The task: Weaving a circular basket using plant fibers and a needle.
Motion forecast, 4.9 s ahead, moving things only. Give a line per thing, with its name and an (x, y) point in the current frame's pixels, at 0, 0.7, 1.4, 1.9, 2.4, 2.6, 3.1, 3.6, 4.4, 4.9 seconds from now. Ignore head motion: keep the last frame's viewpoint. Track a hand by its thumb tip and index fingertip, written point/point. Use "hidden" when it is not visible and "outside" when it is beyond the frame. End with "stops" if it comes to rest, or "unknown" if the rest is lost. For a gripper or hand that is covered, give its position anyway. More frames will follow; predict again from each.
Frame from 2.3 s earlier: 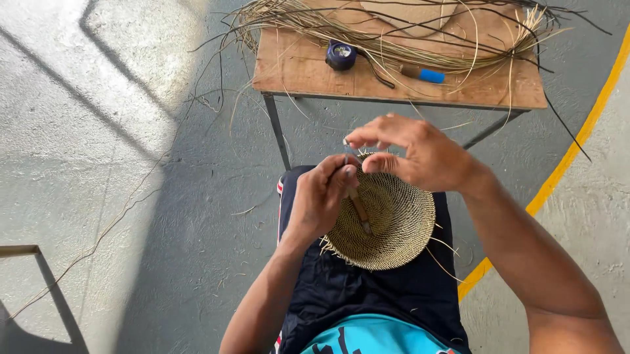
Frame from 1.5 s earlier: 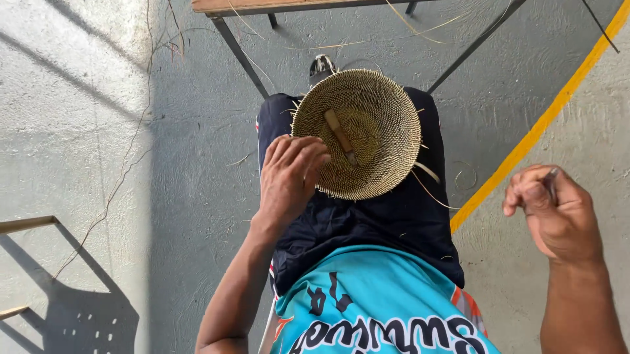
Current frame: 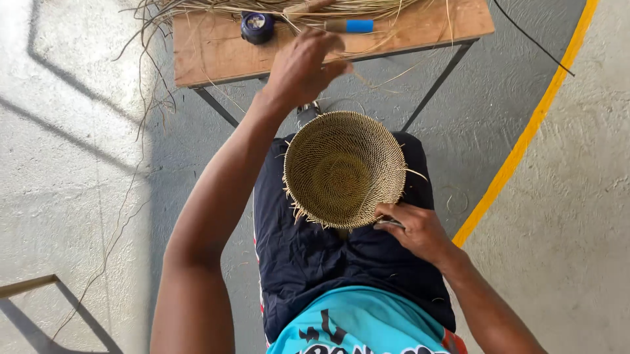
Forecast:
round woven fiber basket: (345, 169) (314, 190) (326, 224) (328, 231) (327, 232) (327, 231) (326, 232) (327, 234) (333, 235) (326, 219)
small metal nippers: (390, 223) (460, 200) (383, 241) (383, 231) (381, 229) (381, 228) (378, 234) (376, 233) (380, 236) (410, 224)
left hand: (348, 69)/(340, 43) (276, 165)/(272, 137) (310, 240)/(285, 209) (316, 268)/(283, 235) (325, 272)/(289, 240) (327, 272)/(292, 239) (328, 277)/(293, 243) (347, 294)/(307, 258) (346, 291)/(309, 257) (291, 232)/(269, 204)
right hand: (378, 229)/(377, 210) (448, 214)/(438, 199) (384, 238)/(373, 242) (383, 227)/(376, 240) (383, 221)/(376, 236) (383, 218)/(376, 235) (381, 222)/(375, 237) (378, 218)/(374, 234) (382, 218)/(376, 234) (410, 220)/(404, 228)

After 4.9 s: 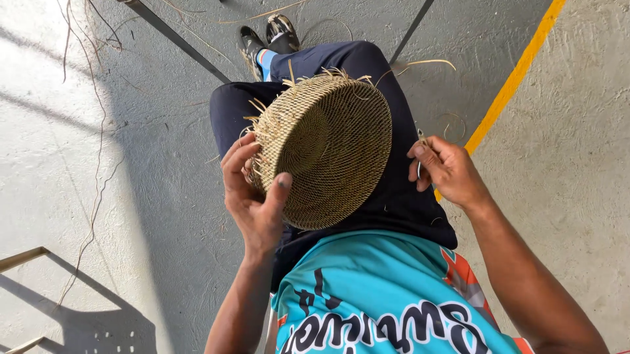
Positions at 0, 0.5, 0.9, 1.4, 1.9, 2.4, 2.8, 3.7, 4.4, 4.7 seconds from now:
round woven fiber basket: (321, 151) (328, 144) (335, 134) (349, 128) (355, 130) (362, 131) (362, 131) (339, 127) (323, 118) (326, 115)
small metal nippers: (420, 149) (398, 181) (375, 199) (338, 225) (347, 228) (349, 227) (346, 222) (449, 144) (397, 158) (393, 165)
left hand: (286, 175)/(256, 146) (266, 157)/(251, 129) (273, 154)/(256, 123) (304, 172)/(281, 131) (327, 182)/(304, 140) (336, 183)/(313, 142) (332, 175)/(309, 135) (272, 134)/(258, 108) (284, 121)/(262, 104) (351, 148)/(346, 129)
right hand: (420, 144)/(413, 156) (390, 192)/(387, 176) (369, 198)/(363, 206) (339, 209)/(333, 230) (345, 210)/(341, 231) (345, 210)/(342, 230) (344, 207)/(346, 228) (428, 145)/(432, 145) (388, 161)/(379, 143) (386, 169)/(378, 150)

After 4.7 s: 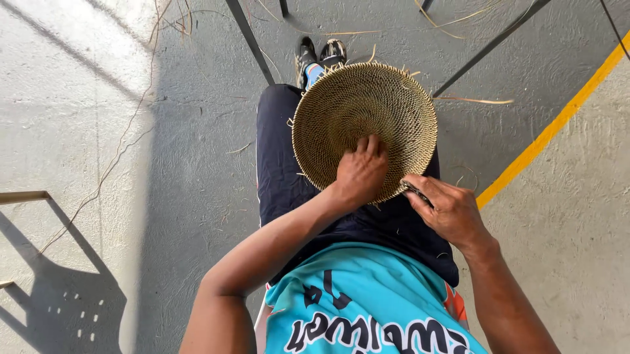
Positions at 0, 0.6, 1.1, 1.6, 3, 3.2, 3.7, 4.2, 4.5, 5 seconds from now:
round woven fiber basket: (364, 132) (366, 133) (361, 133) (362, 143) (363, 128) (360, 126) (366, 126) stops
small metal nippers: (416, 193) (412, 196) (409, 194) hidden (384, 197) (378, 199) (384, 200) (397, 189) (396, 193) (389, 193)
left hand: (375, 169)/(375, 150) (378, 162)/(382, 139) (347, 141)/(350, 112) (389, 75)/(391, 87) (374, 156)/(362, 175) (367, 159)/(369, 168) (377, 155)/(368, 162) (388, 150)/(377, 160) (389, 149)/(380, 158) (384, 155)/(375, 164)
right hand: (407, 195)/(407, 175) (404, 200)/(404, 179) (400, 200)/(402, 176) (392, 211)/(393, 192) (384, 196)/(377, 203) (381, 195)/(374, 207) (388, 199)/(378, 204) (404, 181)/(394, 200) (403, 189)/(388, 196) (395, 189)/(381, 199)

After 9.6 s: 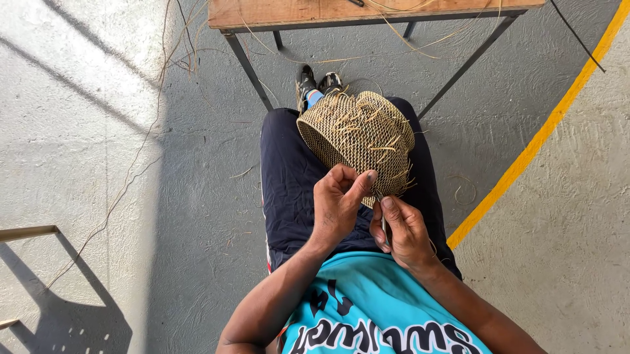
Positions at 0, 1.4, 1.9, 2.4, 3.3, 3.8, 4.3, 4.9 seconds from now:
small metal nippers: (382, 212) (390, 207) (387, 205) (379, 205) (388, 205) (381, 208) (385, 205) (377, 200)

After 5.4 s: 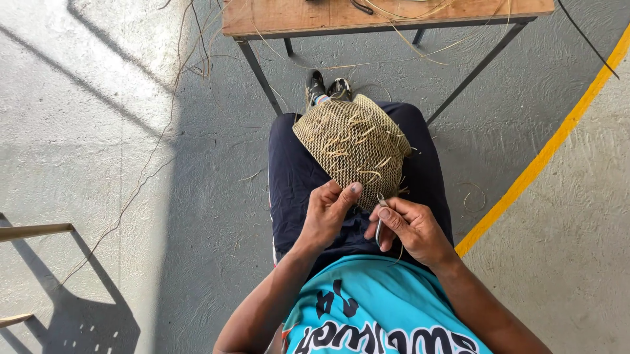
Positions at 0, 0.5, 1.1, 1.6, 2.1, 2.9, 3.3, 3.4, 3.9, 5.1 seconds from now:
left hand: (357, 188)/(352, 205) (362, 194)/(366, 209) (362, 190)/(367, 195) (365, 191)/(371, 199) (368, 191)/(372, 198) (364, 188)/(367, 200) (364, 185)/(370, 192) (366, 188)/(371, 192) (365, 189)/(369, 193) (359, 195)/(361, 199)

